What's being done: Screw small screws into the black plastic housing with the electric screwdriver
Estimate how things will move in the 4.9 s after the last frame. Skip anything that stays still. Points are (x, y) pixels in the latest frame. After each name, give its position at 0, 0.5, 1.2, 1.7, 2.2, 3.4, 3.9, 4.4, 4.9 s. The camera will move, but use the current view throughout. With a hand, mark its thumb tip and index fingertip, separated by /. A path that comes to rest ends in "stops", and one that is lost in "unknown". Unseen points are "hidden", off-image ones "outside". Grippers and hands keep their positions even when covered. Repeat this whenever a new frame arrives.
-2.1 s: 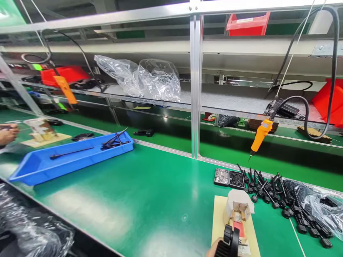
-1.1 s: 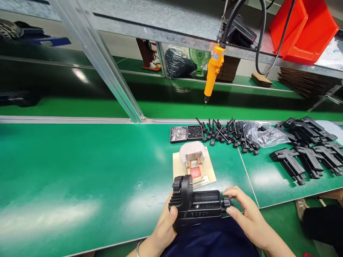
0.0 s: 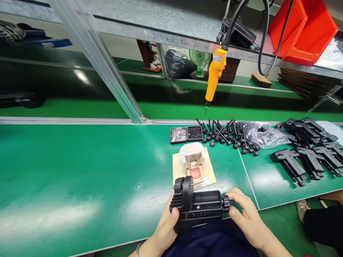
black plastic housing: (197, 206) (198, 208) (199, 208) (197, 210) (196, 192) (204, 167) (200, 170) (197, 170) (201, 173)
right hand: (226, 207)/(226, 211) (227, 200)/(230, 214) (224, 208)/(225, 210) (225, 211)/(222, 200) (204, 193)/(207, 171) (181, 133)/(183, 136) (172, 132)/(177, 136) (172, 132)/(175, 132) (199, 131)/(203, 136)

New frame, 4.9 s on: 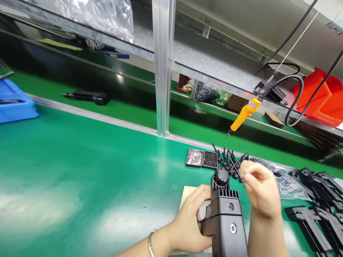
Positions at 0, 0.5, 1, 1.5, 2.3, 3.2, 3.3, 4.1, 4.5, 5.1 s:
black plastic housing: (225, 217) (226, 220) (226, 220) (228, 217) (228, 215) (227, 217) (228, 217) (230, 224) (230, 225) (232, 225)
small black screw: hidden hidden hidden hidden hidden hidden hidden (233, 208) (230, 204) (228, 200)
right hand: (239, 172)/(239, 176) (234, 202)/(225, 205) (233, 198)/(236, 199) (255, 194)/(236, 184) (204, 157)/(207, 159) (230, 150)/(231, 157) (237, 155)/(239, 163) (235, 207)/(236, 220) (221, 210)/(234, 212) (224, 209)/(236, 203)

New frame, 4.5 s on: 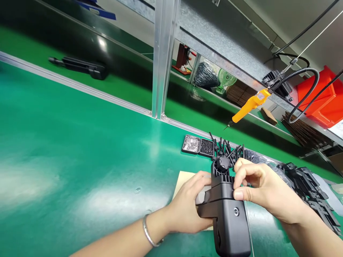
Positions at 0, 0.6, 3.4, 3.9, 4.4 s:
orange electric screwdriver: (250, 106) (250, 106) hidden hidden outside
left hand: (216, 213)/(221, 188) (215, 214)/(219, 188) (213, 209)/(218, 194) (214, 209)/(219, 199) (213, 209)/(220, 196)
right hand: (226, 196)/(237, 198) (231, 195)/(239, 190) unknown

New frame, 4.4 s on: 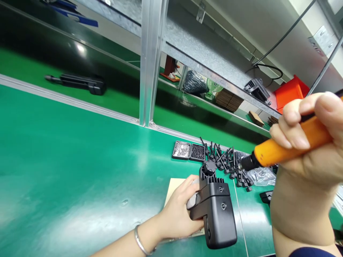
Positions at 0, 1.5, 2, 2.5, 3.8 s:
black plastic housing: (217, 207) (196, 200) (210, 228) (223, 252) (222, 249)
orange electric screwdriver: (289, 143) (257, 119) stops
right hand: (302, 94)/(303, 109) (226, 214)/(224, 210) unknown

